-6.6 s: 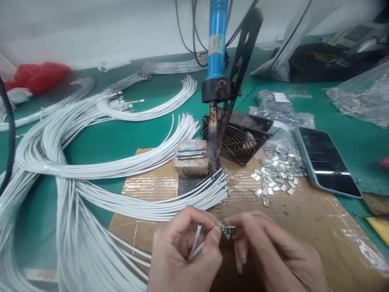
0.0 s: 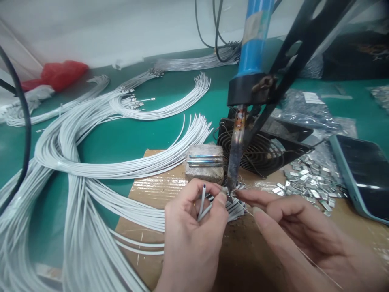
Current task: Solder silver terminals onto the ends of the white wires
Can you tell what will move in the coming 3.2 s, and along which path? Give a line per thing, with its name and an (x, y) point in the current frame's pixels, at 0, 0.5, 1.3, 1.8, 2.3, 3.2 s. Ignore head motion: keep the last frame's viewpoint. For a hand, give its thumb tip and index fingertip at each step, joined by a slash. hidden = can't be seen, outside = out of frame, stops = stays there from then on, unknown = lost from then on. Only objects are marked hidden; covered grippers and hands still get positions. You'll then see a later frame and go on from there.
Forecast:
right hand: (252, 208)/(263, 230) (253, 206)/(264, 231) (250, 206)/(264, 230) (249, 210)/(262, 231) (248, 209)/(260, 229) (257, 203)/(258, 215)

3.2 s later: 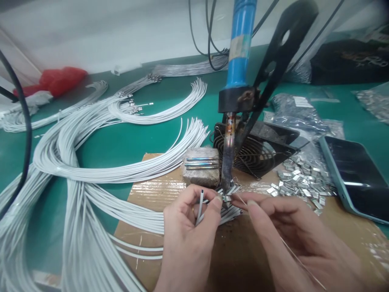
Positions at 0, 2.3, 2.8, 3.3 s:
thin solder wire: (283, 243) hidden hidden (275, 247)

